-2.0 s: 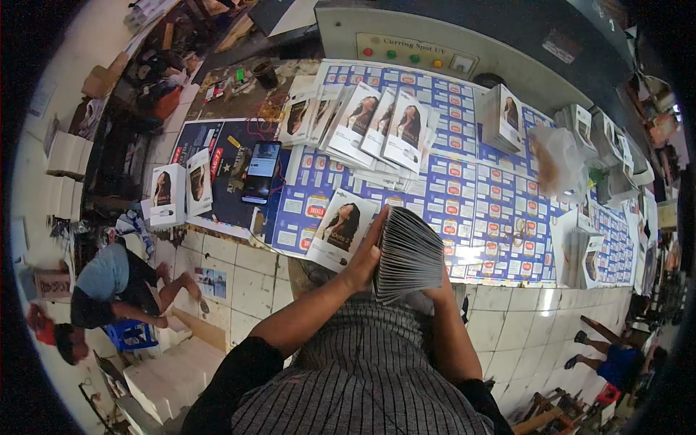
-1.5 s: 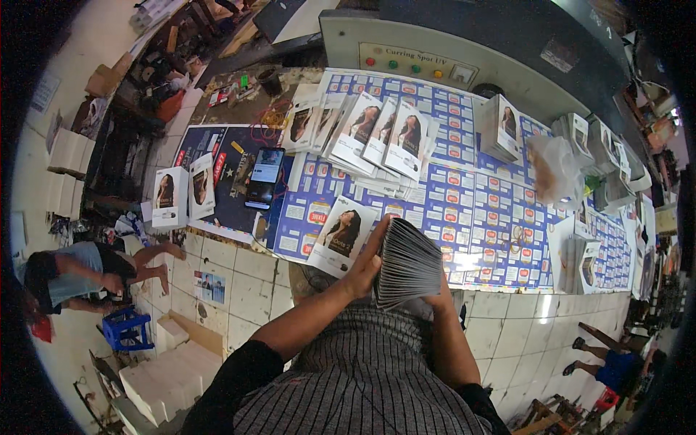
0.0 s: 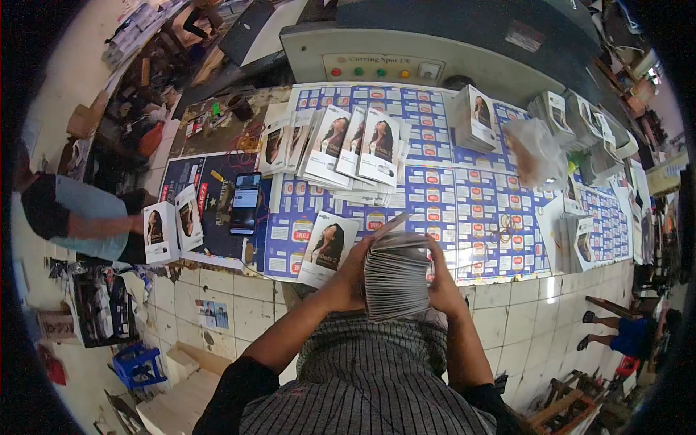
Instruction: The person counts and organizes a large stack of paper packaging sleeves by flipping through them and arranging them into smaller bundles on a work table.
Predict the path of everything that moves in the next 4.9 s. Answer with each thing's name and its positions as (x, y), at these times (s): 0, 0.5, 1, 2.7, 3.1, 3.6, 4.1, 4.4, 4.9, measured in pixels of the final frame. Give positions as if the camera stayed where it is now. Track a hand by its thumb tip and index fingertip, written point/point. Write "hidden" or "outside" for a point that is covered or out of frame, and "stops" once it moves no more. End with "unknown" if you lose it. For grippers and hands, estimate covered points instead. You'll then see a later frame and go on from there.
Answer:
thick stack of white printed packaging sleeves: (396, 274) (397, 269) (400, 256) (401, 244) (405, 253) (395, 238) (398, 251) (389, 258) (397, 261)
left hand: (381, 299)/(372, 236) (387, 294)/(380, 232) (388, 283)/(381, 224) (392, 285)/(370, 218) (397, 293)/(371, 230) (390, 265)/(371, 224) (389, 281)/(374, 226) (384, 284)/(374, 238) (389, 286)/(374, 235)
right hand: (419, 277)/(428, 237) (430, 264)/(426, 253) (435, 252)/(434, 247) (448, 232)/(421, 220) (445, 246)/(422, 227) (399, 270)/(410, 235) (392, 278)/(403, 242) (389, 280)/(400, 246) (393, 272)/(391, 254)

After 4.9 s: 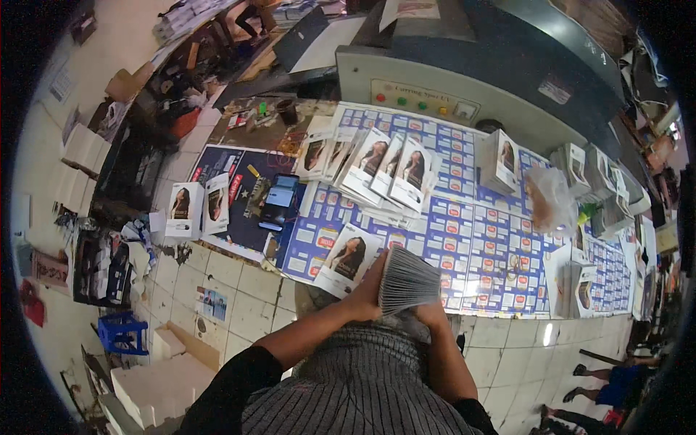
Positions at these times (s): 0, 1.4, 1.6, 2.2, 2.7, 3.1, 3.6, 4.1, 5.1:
thick stack of white printed packaging sleeves: (409, 281) (400, 275) (401, 261) (405, 266) (403, 262) (409, 272) (399, 270) (403, 269) (396, 263)
left hand: (396, 303)/(392, 254) (387, 276)/(395, 248) (392, 275)/(402, 238) (395, 276)/(390, 250) (393, 283)/(391, 249) (404, 279)/(406, 262) (385, 274)/(387, 261) (398, 277)/(397, 269) (392, 268)/(391, 259)
right hand: (404, 290)/(405, 273) (404, 276)/(410, 245) (410, 262)/(413, 234) (401, 283)/(413, 256) (397, 289)/(413, 258) (412, 287)/(432, 266) (378, 272)/(394, 235) (395, 235)/(418, 215) (398, 261)/(408, 243)

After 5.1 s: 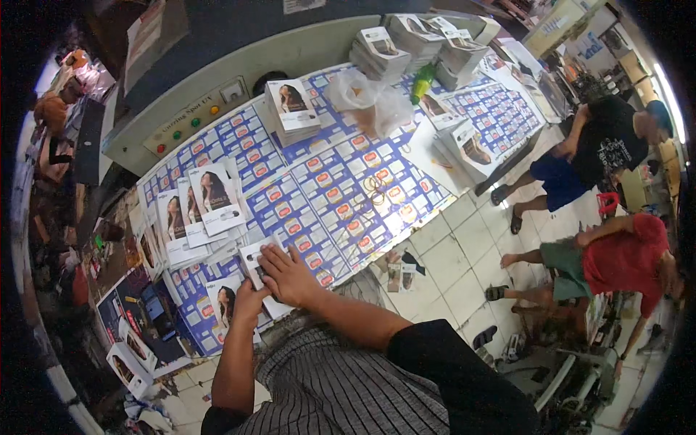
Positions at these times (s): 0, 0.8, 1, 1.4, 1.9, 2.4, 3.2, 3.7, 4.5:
thick stack of white printed packaging sleeves: (271, 277) (266, 307) (270, 318) (275, 340) (289, 342) (269, 313) (279, 314) (237, 303) (246, 293)
small stack of white printed packaging sleeves: (225, 303) (225, 303) (225, 303) (225, 303) (225, 303) (225, 303) (225, 303) (229, 297) (236, 284)
left hand: (272, 283)/(268, 275) (276, 321)/(265, 303) (276, 326)/(266, 309) (268, 348)/(253, 324) (257, 347)/(246, 333) (220, 314)/(221, 302) (276, 323)/(257, 301) (232, 300)/(219, 293) (255, 313)/(220, 286)
right hand: (269, 277)/(265, 255) (283, 308)/(275, 286) (287, 317)/(279, 298) (289, 332)/(285, 310) (306, 333)/(298, 313) (319, 316)/(311, 303) (292, 302)/(277, 262) (245, 300)/(245, 288) (263, 302)/(248, 264)

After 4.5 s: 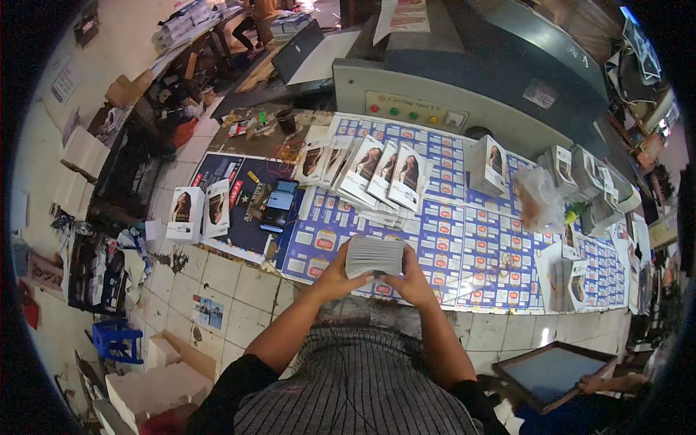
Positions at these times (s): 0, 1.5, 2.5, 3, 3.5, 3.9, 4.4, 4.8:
thick stack of white printed packaging sleeves: (375, 258) (385, 270) (383, 269) (371, 270) (373, 273) (371, 269) stops
left hand: (370, 277)/(359, 235) (377, 288)/(361, 246) (380, 251)/(380, 245) (366, 252)/(367, 247) (369, 257)/(361, 254) (389, 253)/(376, 227) (379, 260)/(367, 235) (368, 265)/(363, 244)
right hand: (382, 275)/(396, 240) (381, 290)/(388, 258) (386, 277)/(387, 264) (365, 255)/(374, 233) (372, 255)/(373, 236) (365, 261)/(371, 233) (370, 255)/(377, 233) (374, 251)/(381, 231)

